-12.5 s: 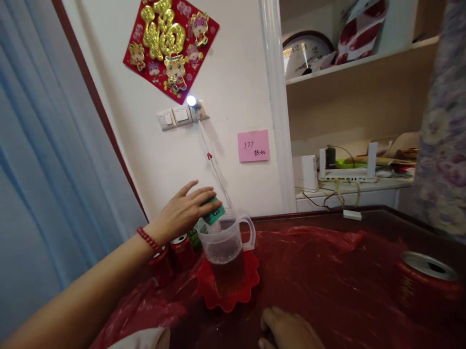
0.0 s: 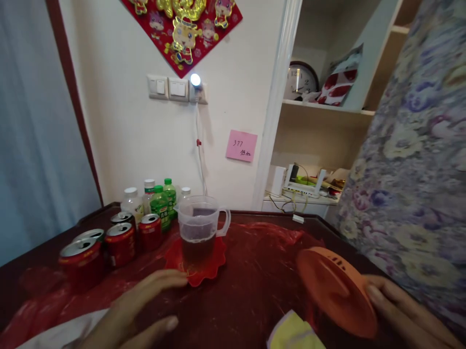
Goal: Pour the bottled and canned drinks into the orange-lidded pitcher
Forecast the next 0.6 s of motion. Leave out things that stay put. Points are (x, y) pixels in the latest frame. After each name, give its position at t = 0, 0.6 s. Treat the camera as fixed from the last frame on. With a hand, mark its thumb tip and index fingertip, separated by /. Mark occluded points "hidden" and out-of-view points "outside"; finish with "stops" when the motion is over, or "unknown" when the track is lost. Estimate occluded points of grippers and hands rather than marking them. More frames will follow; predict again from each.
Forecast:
left hand: (178, 325)/(185, 278) (217, 289)/(217, 270)

